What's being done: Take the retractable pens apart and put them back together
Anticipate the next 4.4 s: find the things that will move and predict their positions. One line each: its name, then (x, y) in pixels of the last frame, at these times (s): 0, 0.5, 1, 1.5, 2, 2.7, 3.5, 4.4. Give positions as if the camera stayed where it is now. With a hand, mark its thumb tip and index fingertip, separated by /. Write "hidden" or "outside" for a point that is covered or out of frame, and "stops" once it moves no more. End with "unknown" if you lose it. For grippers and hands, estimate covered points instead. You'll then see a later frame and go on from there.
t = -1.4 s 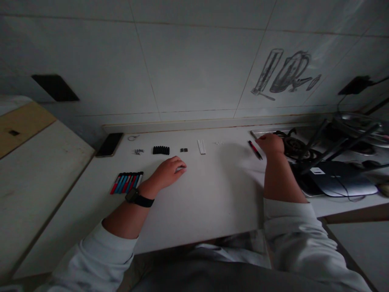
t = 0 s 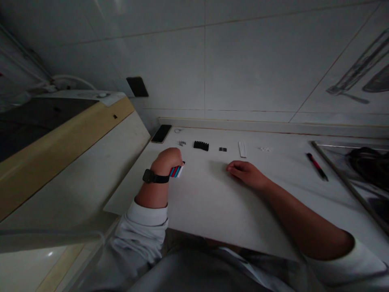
white pen barrel with black clicker: (181, 170) (188, 174) (188, 173) (188, 173) (188, 174) (219, 167) (218, 154) (217, 149)
left hand: (183, 166)/(180, 166) (187, 169)/(187, 167) (183, 165)/(183, 163) (180, 166)/(181, 162) (191, 170)/(189, 167) (224, 171)/(223, 169) (226, 154)/(222, 156) (221, 149)/(220, 151)
right hand: (227, 169)/(228, 173) (227, 170)/(228, 174) (227, 171)/(228, 174) (227, 171)/(228, 174) (227, 171)/(227, 174) (227, 171)/(225, 171) (229, 166)/(227, 165) (280, 143)/(278, 140)

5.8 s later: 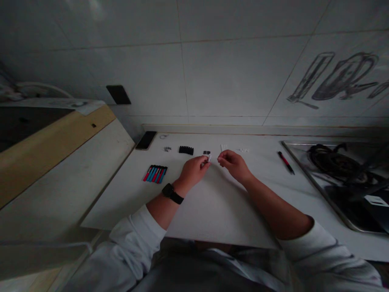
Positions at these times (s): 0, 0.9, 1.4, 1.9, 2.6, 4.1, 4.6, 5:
white pen barrel with black clicker: (205, 162) (209, 165) (211, 164) (220, 158) (217, 173) stops
left hand: (210, 165)/(210, 164) (214, 169)/(212, 166) (213, 169)/(213, 166) (213, 170)/(212, 163) (169, 148)/(169, 143) (203, 169)/(202, 170) stops
right hand: (218, 158)/(220, 159) (219, 158)/(218, 158) (215, 163)/(215, 161) (223, 156)/(222, 155) (215, 174)/(214, 175) (210, 158)/(207, 156) (201, 154)/(196, 151) (198, 153)/(196, 153)

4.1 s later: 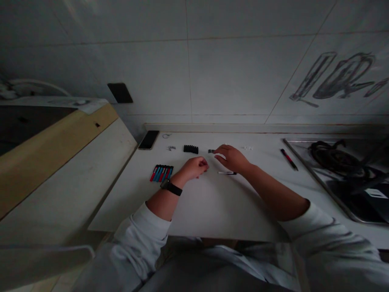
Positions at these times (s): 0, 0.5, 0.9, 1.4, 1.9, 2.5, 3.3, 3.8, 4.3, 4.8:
black pen grip section: (197, 150) (197, 150) (200, 151) (219, 156) (219, 159) stops
left hand: (208, 168)/(207, 168) (208, 167)/(207, 169) (208, 167)/(206, 168) (209, 165)/(208, 163) (210, 161)/(209, 160) stops
right hand: (216, 156)/(213, 154) (205, 153)/(200, 150) (203, 152)/(200, 152) (221, 157)/(215, 156) (221, 160)/(218, 159) stops

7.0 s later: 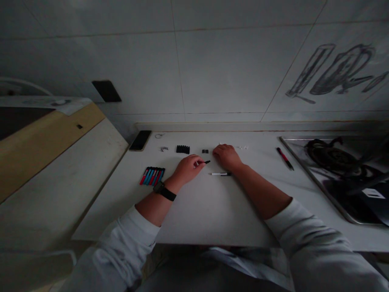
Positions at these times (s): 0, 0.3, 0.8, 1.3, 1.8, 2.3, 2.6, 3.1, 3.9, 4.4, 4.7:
thin white ink refill: hidden hidden hidden hidden (227, 150) (227, 151) (231, 159) (221, 160) (217, 162) (215, 159) (213, 162)
small pen spring: (213, 152) (215, 154) (213, 159) (211, 161) hidden hidden hidden hidden hidden hidden hidden
right hand: (215, 154)/(213, 155) (218, 155)/(215, 155) (214, 159)/(214, 159) (212, 161)/(211, 161) (230, 152)/(226, 149) (231, 156)/(227, 156) (231, 160)/(229, 160) (221, 163)/(220, 165) (222, 160)/(220, 162) (219, 159)/(215, 161) (217, 161)/(214, 163)

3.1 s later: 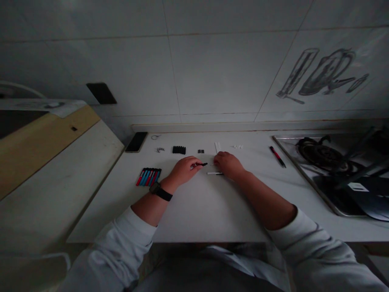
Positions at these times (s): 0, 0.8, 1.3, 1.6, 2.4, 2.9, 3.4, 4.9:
white pen barrel with black clicker: (216, 174) (216, 174) (216, 174) (216, 174) (216, 174) (215, 173) (219, 156) (212, 165)
black pen grip section: (204, 165) (201, 163) (200, 161) (201, 162) (201, 160) (197, 155) (197, 156) (202, 165)
thin white ink refill: (217, 160) (213, 161) (211, 159) (209, 162) (209, 160) (204, 154) (207, 156) hidden
left hand: (201, 167)/(202, 166) (200, 166)/(200, 164) (199, 164)/(198, 162) (199, 164)/(199, 163) (199, 163)/(198, 162) (194, 158)/(194, 157) (194, 159)/(194, 157) (200, 164)/(198, 169)
right hand: (217, 163)/(216, 164) (217, 160)/(215, 161) (214, 159)/(211, 161) (213, 161)/(209, 163) (215, 160)/(210, 153) (212, 176)/(212, 174) (216, 157)/(215, 156) (210, 166)/(208, 166)

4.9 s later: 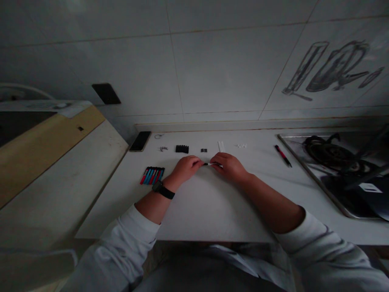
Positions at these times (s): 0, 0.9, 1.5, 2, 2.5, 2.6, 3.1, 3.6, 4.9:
white pen barrel with black clicker: (215, 164) (215, 163) (215, 163) (215, 163) (215, 163) (215, 163) (215, 162) (214, 162) (226, 150)
black pen grip section: (205, 164) (204, 163) (205, 163) (205, 163) (205, 162) (204, 163) (205, 161) (205, 161) (222, 163)
silver pen tip cone: hidden hidden (198, 162) (199, 162) hidden hidden hidden hidden (221, 169)
right hand: (213, 165)/(210, 165) (213, 164)/(210, 163) (213, 163)/(211, 163) (213, 163)/(210, 163) (213, 163)/(210, 162) (213, 163)/(210, 163) (213, 163)/(210, 161) (213, 163)/(209, 161) (228, 144)/(230, 140)

